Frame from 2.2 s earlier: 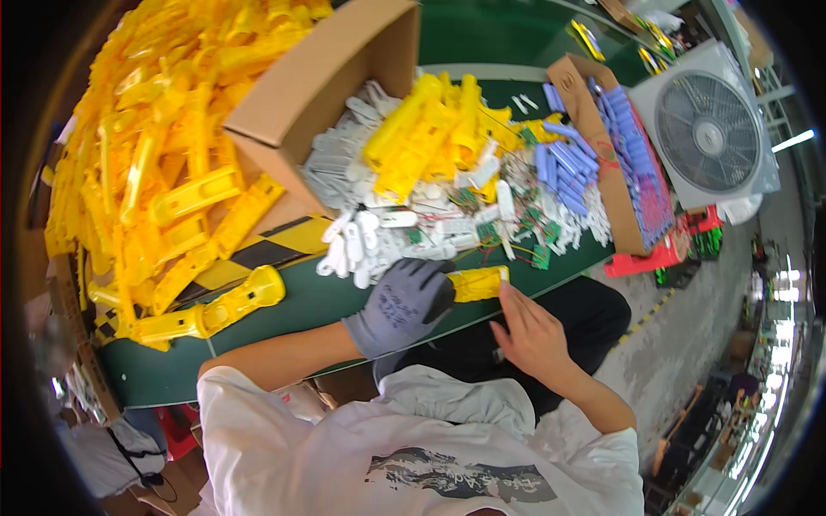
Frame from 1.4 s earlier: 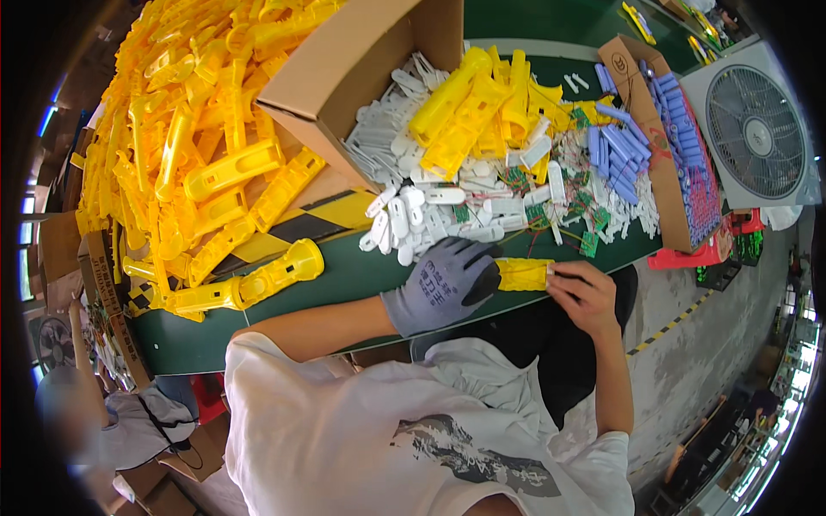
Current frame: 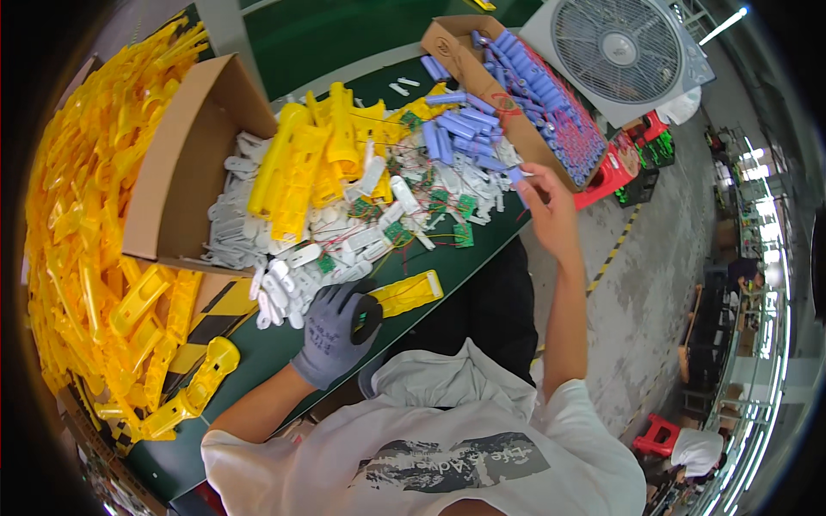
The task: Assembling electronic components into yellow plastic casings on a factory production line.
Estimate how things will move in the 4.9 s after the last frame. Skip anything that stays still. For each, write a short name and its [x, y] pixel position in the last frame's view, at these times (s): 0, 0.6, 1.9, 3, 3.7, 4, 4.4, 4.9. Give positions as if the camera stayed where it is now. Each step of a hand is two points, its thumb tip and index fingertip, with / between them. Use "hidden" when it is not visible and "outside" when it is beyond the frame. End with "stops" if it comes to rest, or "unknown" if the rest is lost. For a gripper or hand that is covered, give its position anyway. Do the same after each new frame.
yellow plastic casing: [394, 299] [393, 298] [388, 302] [371, 328] [302, 381] [337, 335] [390, 267] [419, 264]
purple cylindrical battery: [519, 182] [425, 294] [402, 302] [378, 348] [320, 397] [358, 363] [420, 304] [469, 310]
white oval plastic switch cover: hidden hidden hidden hidden hidden [347, 273] [483, 269] [496, 270]
left hand: [374, 320]/[369, 305] [376, 317]/[372, 302] [378, 327]/[374, 303] [394, 350]/[383, 323] [340, 358]/[322, 343] [379, 280]/[369, 257] [411, 262]/[403, 233] [445, 243]/[434, 220]
right hand: [519, 186]/[518, 170] [435, 304]/[444, 289] [413, 312]/[405, 300] [447, 335]/[447, 301] [293, 289]/[298, 279] [337, 290]/[339, 279] [471, 279]/[474, 258] [471, 274]/[474, 240]

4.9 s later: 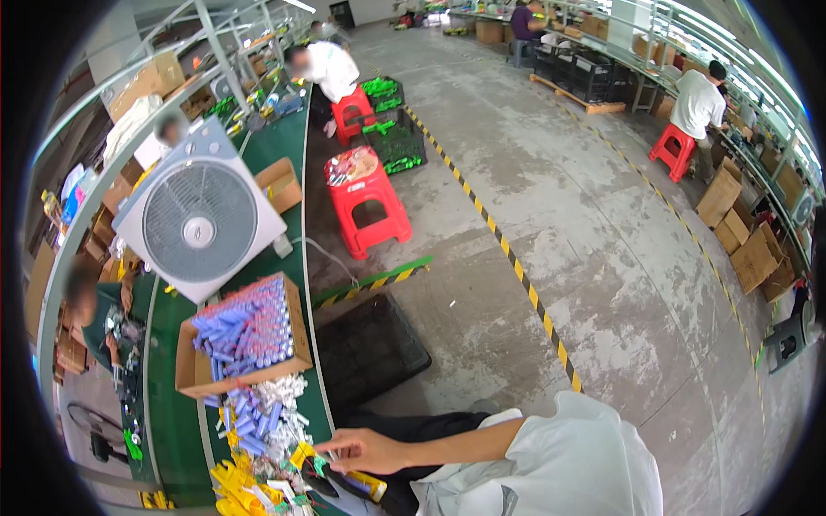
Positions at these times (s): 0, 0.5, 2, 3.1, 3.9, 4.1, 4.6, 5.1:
yellow plastic casing: [338, 473] [335, 459] [171, 406] [167, 395] stops
purple cylindrical battery: [357, 484] [376, 463] hidden [168, 396] stops
yellow plastic casing: hidden hidden hidden [236, 476] [227, 489] [317, 512] outside outside
left hand: [324, 456]/[312, 448] [337, 446]/[320, 439] [168, 399]/[165, 416] [244, 466]/[222, 473] [239, 504]/[227, 504] outside outside outside
right hand: [334, 468]/[316, 449] [350, 438]/[333, 423] [410, 498]/[396, 496] [397, 487]/[396, 489] [357, 458]/[381, 476] [330, 475]/[352, 487] [294, 500]/[307, 491] [264, 481]/[269, 470]

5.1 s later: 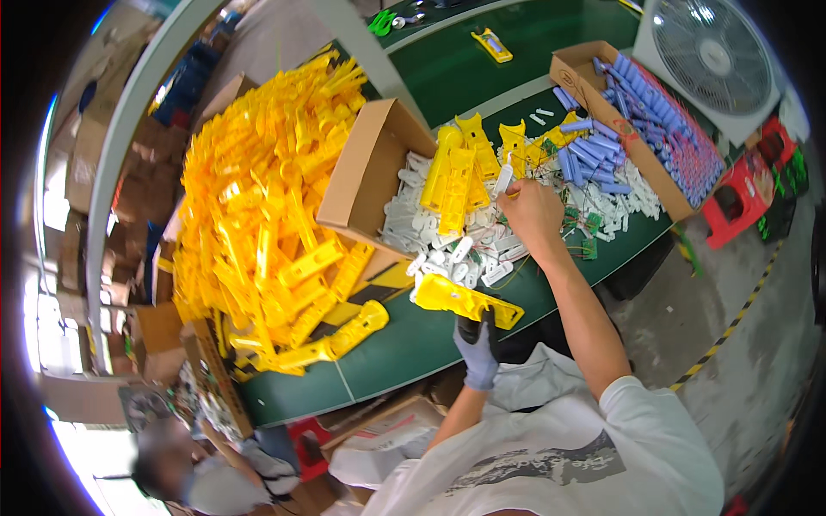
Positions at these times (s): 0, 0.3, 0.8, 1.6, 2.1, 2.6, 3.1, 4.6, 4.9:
yellow plastic casing: [467, 302] [468, 306] [418, 303] [462, 320] [467, 289] [485, 304] [446, 288] [516, 294] [522, 296]
white oval plastic switch cover: [503, 179] [480, 179] [542, 247] [528, 297] hidden hidden hidden hidden hidden
green circuit board with wires: hidden hidden hidden hidden hidden hidden [573, 341] [522, 279] [522, 279]
left hand: [485, 316]/[470, 301] [480, 317]/[471, 308] [438, 301]/[429, 292] [481, 320]/[456, 301] [491, 287]/[485, 271] [501, 311]/[504, 291] [462, 305]/[440, 284] [498, 294]/[508, 279] [507, 295]/[513, 278]
right hand: [498, 194]/[512, 195] [479, 189]/[491, 188] [550, 256]/[544, 256] [520, 301]/[523, 299] [527, 284]/[528, 269] [531, 327]/[535, 318] [558, 355]/[556, 352] [525, 278]/[531, 276] [525, 280]/[532, 278]

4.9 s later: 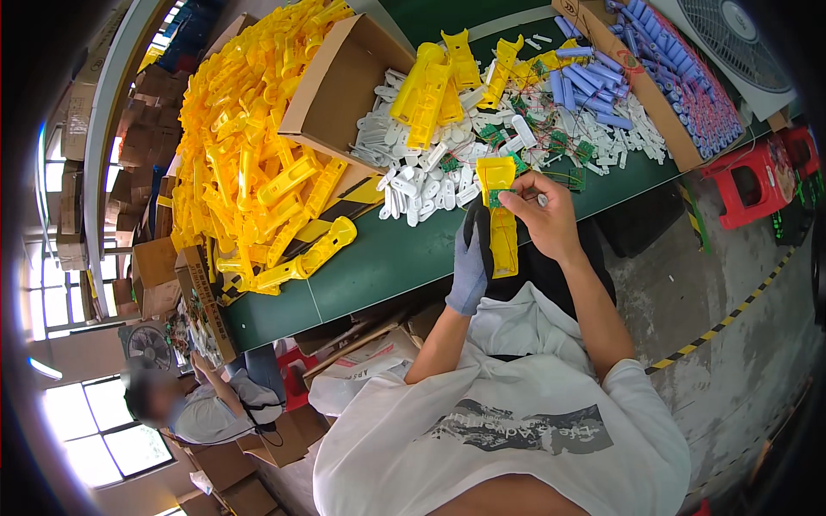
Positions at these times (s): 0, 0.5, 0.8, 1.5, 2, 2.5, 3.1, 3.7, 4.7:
yellow plastic casing: [501, 218] [516, 211] [521, 210] [500, 221] [501, 224] [503, 223] [496, 227] [483, 219] [505, 222]
white oval plastic switch cover: hidden hidden hidden hidden hidden hidden hidden [536, 201] [519, 203]
green circuit board with wires: [499, 197] [497, 199] [495, 200] [491, 201] [499, 206] [497, 202] [491, 206] [474, 195] [495, 201]
left hand: [483, 214]/[494, 199] [501, 218]/[492, 199] [515, 211]/[503, 191] [480, 215]/[485, 201] [486, 216]/[489, 200] [485, 213]/[491, 201] [482, 210]/[490, 205] [475, 199]/[444, 172] [498, 208]/[474, 170]
right hand: [502, 198]/[512, 198] [516, 194]/[528, 193] [526, 186]/[534, 186] [511, 208]/[517, 211] [513, 210]/[514, 210] [511, 208]/[512, 209] [506, 206]/[507, 203] [529, 205]/[519, 185] [513, 197]/[507, 190]

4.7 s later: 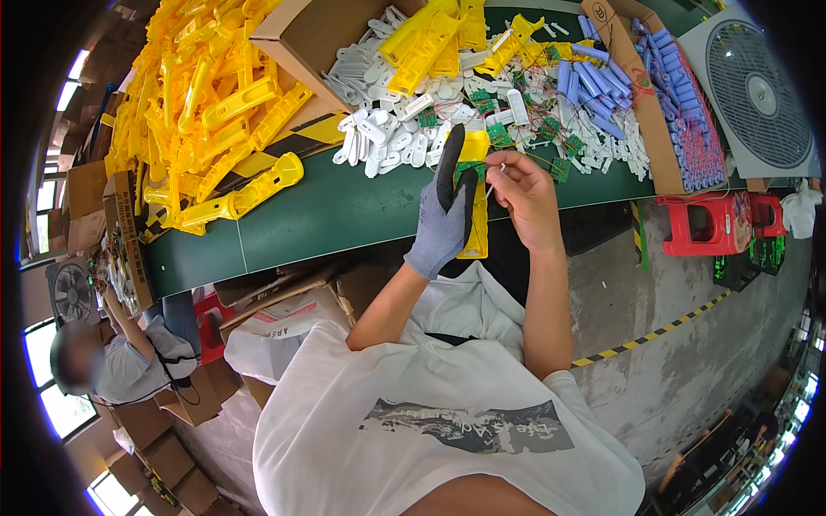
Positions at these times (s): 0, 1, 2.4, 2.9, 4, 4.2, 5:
yellow plastic casing: [475, 196] [472, 197] [475, 191] [480, 197] [443, 188] [460, 187] [465, 190]
green circuit board with wires: [470, 172] [463, 174] [462, 178] [470, 178] [418, 179] hidden hidden
left hand: [471, 179]/[455, 133] [463, 186]/[459, 162] [468, 185]/[464, 159] [475, 185]/[474, 167] [395, 200]/[368, 147] [453, 212]/[468, 182] [441, 199]/[447, 185]
right hand: [492, 172]/[486, 163] [477, 185]/[490, 162] [493, 175]/[501, 149] [490, 182]/[496, 161] [480, 219]/[486, 173] [489, 216]/[495, 164] [565, 168]/[569, 163]

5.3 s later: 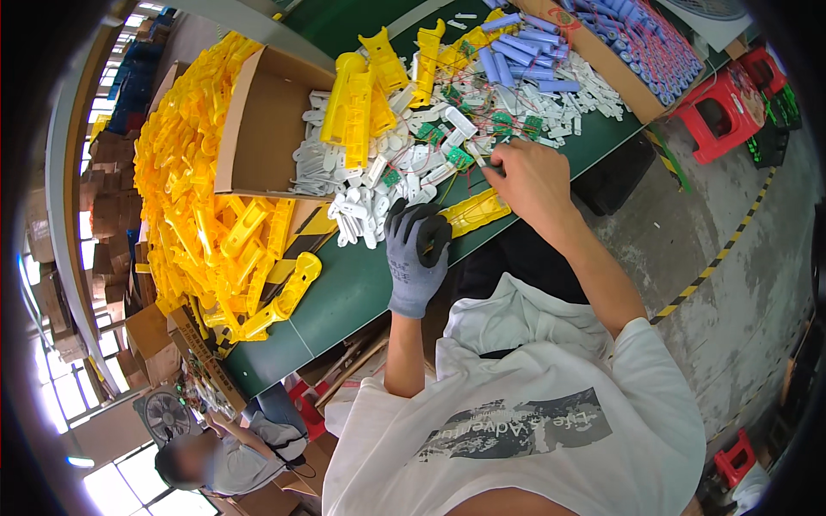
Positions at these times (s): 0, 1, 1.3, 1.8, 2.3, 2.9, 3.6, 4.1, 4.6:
small white plastic strip: [478, 156] [508, 156] [500, 184] [487, 198] [489, 201] [492, 203] [497, 197] [494, 197] [502, 201]
right hand: [491, 173]/[504, 171] [523, 161]/[523, 161] [524, 187]/[522, 181] [508, 191]/[507, 185] [514, 187]/[499, 187] [489, 196]/[485, 188] [500, 191]/[497, 184] [499, 185]/[501, 183] [504, 186]/[506, 181]

